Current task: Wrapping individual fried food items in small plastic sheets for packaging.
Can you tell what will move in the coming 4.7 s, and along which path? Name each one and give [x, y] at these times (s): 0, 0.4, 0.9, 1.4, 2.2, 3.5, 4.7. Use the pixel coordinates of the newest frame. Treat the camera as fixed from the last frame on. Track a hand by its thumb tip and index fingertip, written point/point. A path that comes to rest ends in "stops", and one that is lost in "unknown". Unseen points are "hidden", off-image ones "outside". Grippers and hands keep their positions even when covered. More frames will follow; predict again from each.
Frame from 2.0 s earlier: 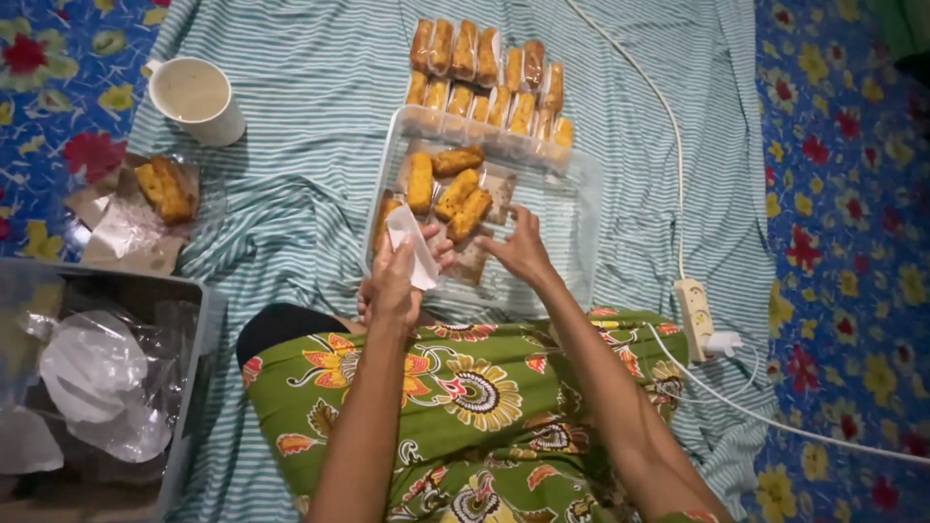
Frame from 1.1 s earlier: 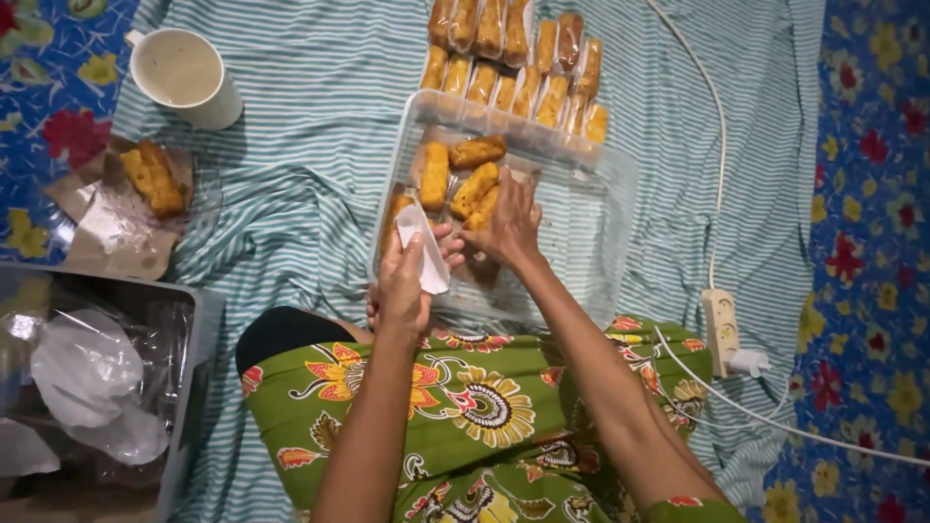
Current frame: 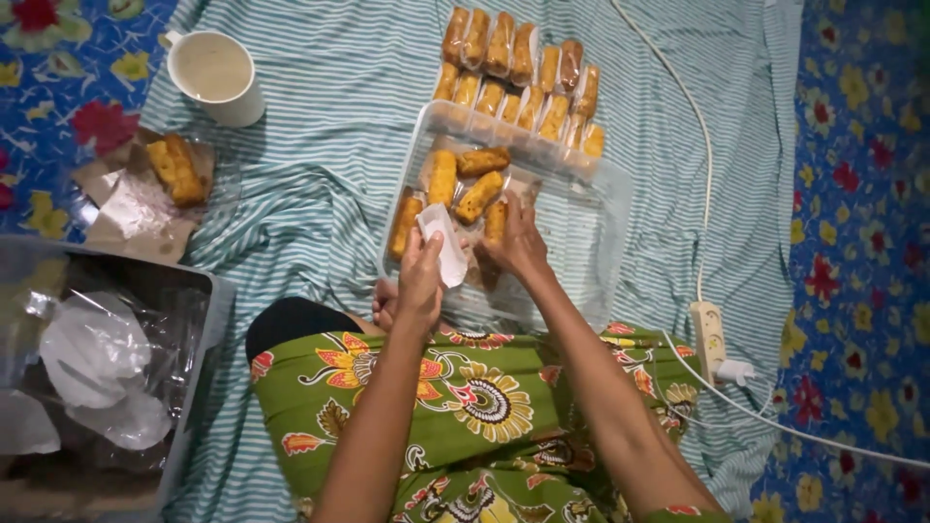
golden fried snack roll: [496, 222] [501, 226] [478, 256] [478, 263] [475, 261] [534, 253] [513, 237]
white paper liner: [445, 243] [450, 243] [458, 229] [463, 246] hidden [545, 256] hidden
left hand: [439, 238]/[428, 223] [453, 238]/[433, 218] [460, 237]/[452, 217] [465, 236]/[477, 233] [469, 259]/[465, 234] [519, 283]/[520, 243] [522, 225]/[531, 196]
right hand: [478, 243]/[508, 189] [487, 243]/[508, 202] [470, 279]/[477, 216] [467, 283]/[478, 219] [463, 288]/[481, 226] [534, 257]/[529, 257] [550, 240]/[542, 194]

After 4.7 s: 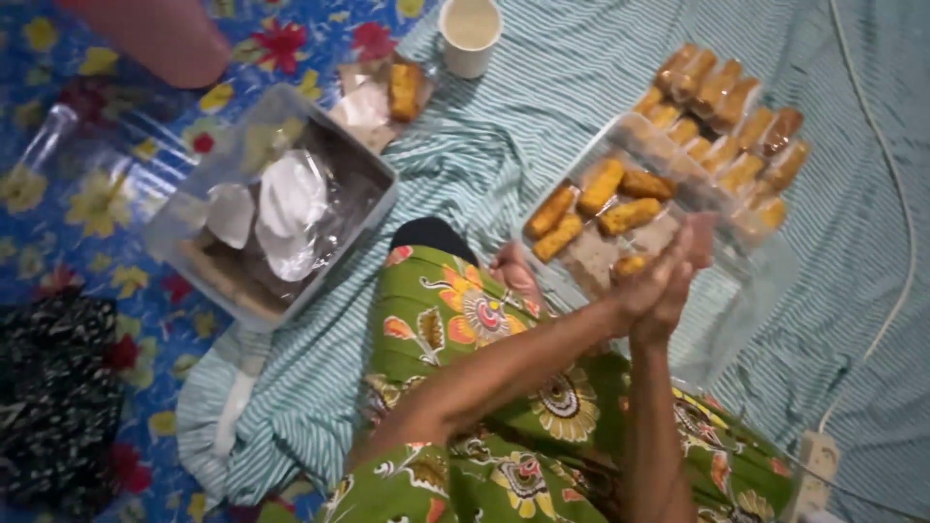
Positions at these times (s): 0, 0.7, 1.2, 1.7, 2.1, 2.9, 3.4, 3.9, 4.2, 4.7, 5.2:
small clear plastic bag: hidden hidden hidden [278, 166] [399, 182] [582, 311] [586, 362] [613, 411] [625, 408] [669, 359] [670, 355]
left hand: [663, 251]/[686, 229] [315, 193]/[298, 179] [345, 198]/[314, 171] [284, 158]/[281, 156] [399, 165]/[398, 170] [576, 273]/[570, 262] [583, 301]/[576, 256] [626, 381]/[651, 299] [639, 385]/[667, 309] [618, 400]/[620, 342] [633, 382]/[620, 367]
right hand: [699, 262]/[711, 218] [614, 299]/[627, 278] [619, 297]/[619, 287] [618, 297]/[616, 292] [590, 302]/[611, 275] [611, 344]/[625, 331] [609, 410]/[622, 379] [660, 388]/[632, 356] [648, 370]/[651, 366] [739, 347]/[738, 352] [757, 346]/[753, 353]

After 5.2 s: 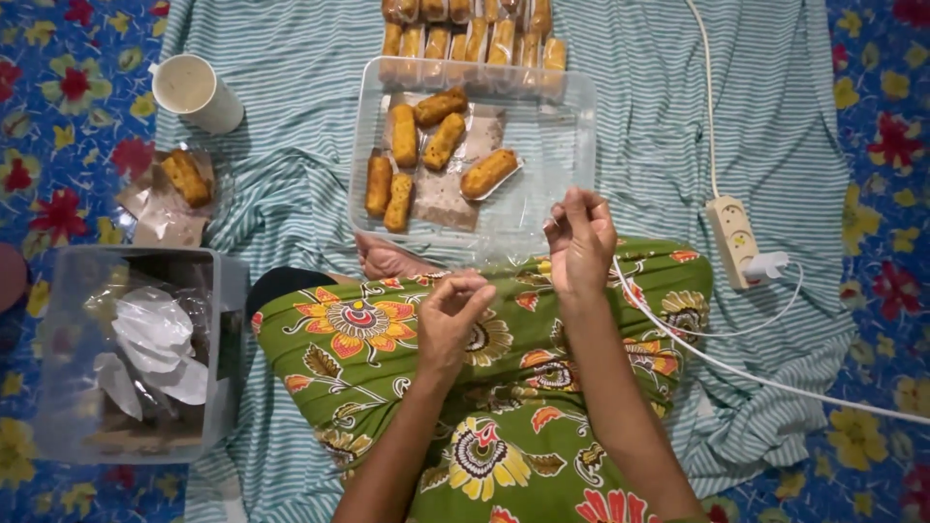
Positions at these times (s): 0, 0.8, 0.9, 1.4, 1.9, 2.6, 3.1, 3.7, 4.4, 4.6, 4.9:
golden fried snack roll: [488, 173] [488, 173] [488, 173] [488, 173] [488, 173] [495, 168] [497, 173] [502, 208] [534, 266] [539, 279] [546, 273]
white paper liner: [497, 185] [497, 185] [497, 185] [497, 185] [497, 185] [507, 175] [508, 179] [512, 218] hidden hidden hidden
small clear plastic bag: [516, 247] [526, 248] [529, 245] [531, 249] [586, 211] [575, 186] [588, 180] [621, 181] [621, 205] [620, 212] [611, 218]
left hand: [498, 291]/[487, 286] [487, 286]/[493, 289] [485, 288]/[501, 284] [487, 295]/[507, 258] [497, 219]/[487, 193] [490, 194]/[478, 166] [490, 196]/[483, 177] [497, 237]/[491, 205] [524, 297]/[518, 264] [534, 312]/[527, 278] [539, 306]/[533, 272]
right hand: [574, 189]/[578, 196] [562, 213]/[529, 197] [555, 210]/[526, 195] [556, 221]/[531, 207] [599, 186]/[585, 172] [593, 170]/[580, 157] [604, 165]/[590, 150] [636, 162]/[617, 142] [623, 188]/[598, 165] [621, 196]/[599, 171] [607, 205]/[586, 175]

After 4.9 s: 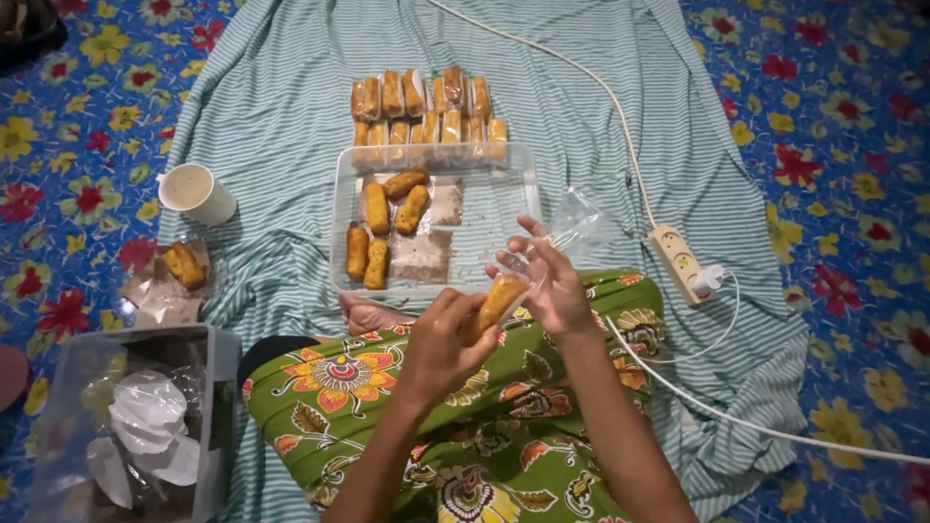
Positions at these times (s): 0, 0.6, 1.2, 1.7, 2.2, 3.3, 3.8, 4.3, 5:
golden fried snack roll: [498, 301] [496, 280] [492, 269] [486, 269] [476, 253] [459, 286] [441, 330] [442, 308] [440, 312]
white paper liner: hidden hidden hidden [472, 260] hidden hidden hidden [441, 295] [438, 300]
small clear plastic bag: [549, 250] [528, 248] [518, 247] [506, 246] [480, 253] [463, 298] [445, 332] [447, 308] [445, 310]
left hand: [497, 331]/[488, 302] [490, 308]/[481, 281] [493, 291]/[477, 271] [468, 309]/[459, 289] [451, 293]/[425, 277] [443, 369]/[417, 303] [422, 301]/[424, 280] [416, 290]/[415, 288] [414, 290]/[403, 301]
right hand: [542, 239]/[523, 219] [530, 245]/[508, 227] [511, 250]/[497, 233] [496, 255]/[482, 234] [461, 282]/[452, 253] [462, 336]/[452, 326] [465, 371]/[441, 360] [473, 322]/[453, 292] [466, 296]/[478, 300]

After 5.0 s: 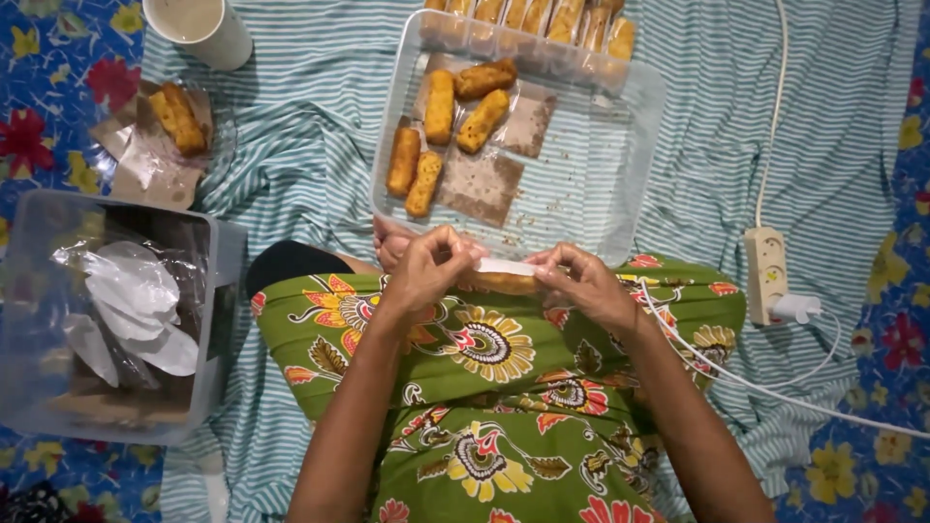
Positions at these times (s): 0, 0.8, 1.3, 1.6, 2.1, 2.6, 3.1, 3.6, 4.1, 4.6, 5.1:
golden fried snack roll: [504, 283] [520, 307] [529, 332] [524, 355] [525, 334] [519, 310] [494, 306] [509, 343] [530, 352] [606, 277] [624, 261]
white paper liner: [504, 267] [518, 286] [531, 312] [526, 334] [526, 314] [519, 292] [496, 288] [516, 327] [514, 326] [591, 264] [612, 246]
small clear plastic bag: [510, 282] [527, 305] [536, 331] [531, 354] [532, 333] [526, 310] [509, 309] [529, 353] [541, 367] [585, 297] [600, 276]
left hand: [481, 251]/[464, 260] [481, 284]/[483, 264] [462, 332]/[470, 288] [509, 394]/[516, 292] [515, 368]/[514, 302] [511, 341]/[516, 291] [487, 339]/[491, 293] [497, 370]/[509, 324] [513, 375]/[520, 320] [526, 332]/[520, 311] [528, 308]/[524, 287]
right hand: [539, 271]/[548, 277] [556, 280]/[570, 290] [569, 314]/[584, 330] [565, 335]/[588, 351] [569, 315]/[582, 328] [558, 290]/[568, 304] [548, 290]/[554, 314] [544, 320]/[536, 260] [519, 405]/[504, 333] [605, 304]/[599, 245] [598, 308]/[621, 248]

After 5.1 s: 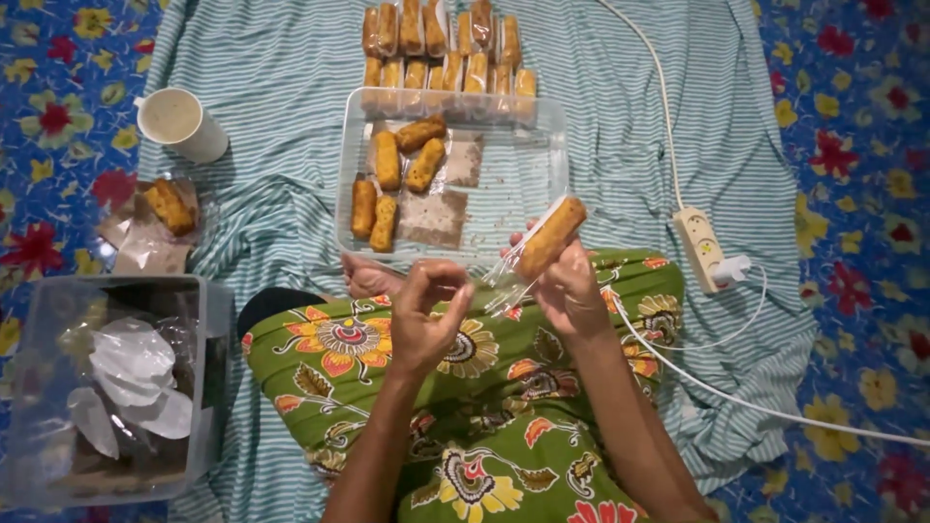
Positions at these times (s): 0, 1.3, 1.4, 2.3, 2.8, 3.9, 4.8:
golden fried snack roll: [549, 238] [550, 254] [543, 258] [560, 247] [559, 249] [566, 242] [540, 262]
white paper liner: [536, 228] [541, 240] [534, 244] [552, 234] [552, 233] [559, 227] [528, 252]
small clear plastic bag: [533, 256] [534, 276] [529, 274] [545, 258] [543, 258] [547, 254] [526, 277]
left hand: [472, 288]/[464, 269] [491, 319]/[486, 316] [497, 319]/[497, 304] [518, 301]/[509, 291] [525, 323]/[511, 300] [477, 294]/[473, 284] [491, 303]/[484, 288]
right hand: [537, 282]/[546, 230] [538, 298]/[553, 242] [534, 302]/[543, 244] [549, 279]/[569, 231] [553, 276]/[565, 232] [571, 259]/[564, 223] [541, 279]/[543, 246]

